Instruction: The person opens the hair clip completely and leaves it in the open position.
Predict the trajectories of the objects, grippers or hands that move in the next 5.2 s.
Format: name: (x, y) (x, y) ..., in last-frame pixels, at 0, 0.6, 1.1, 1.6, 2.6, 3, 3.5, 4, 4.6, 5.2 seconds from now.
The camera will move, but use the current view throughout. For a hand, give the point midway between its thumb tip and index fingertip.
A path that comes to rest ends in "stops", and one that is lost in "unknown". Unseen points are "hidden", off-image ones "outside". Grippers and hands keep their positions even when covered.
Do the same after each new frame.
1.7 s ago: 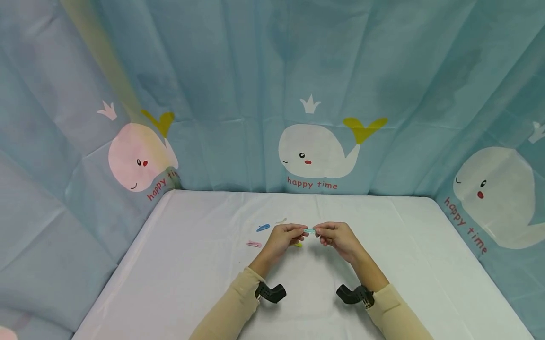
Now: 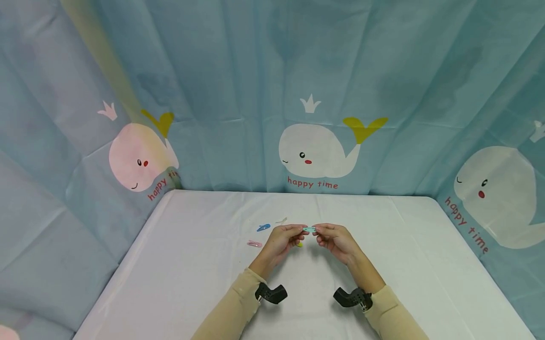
right hand: (310, 230) (310, 230) (309, 230) (309, 230) (308, 229) (307, 229) (307, 225) (307, 219) (305, 217) (302, 221)

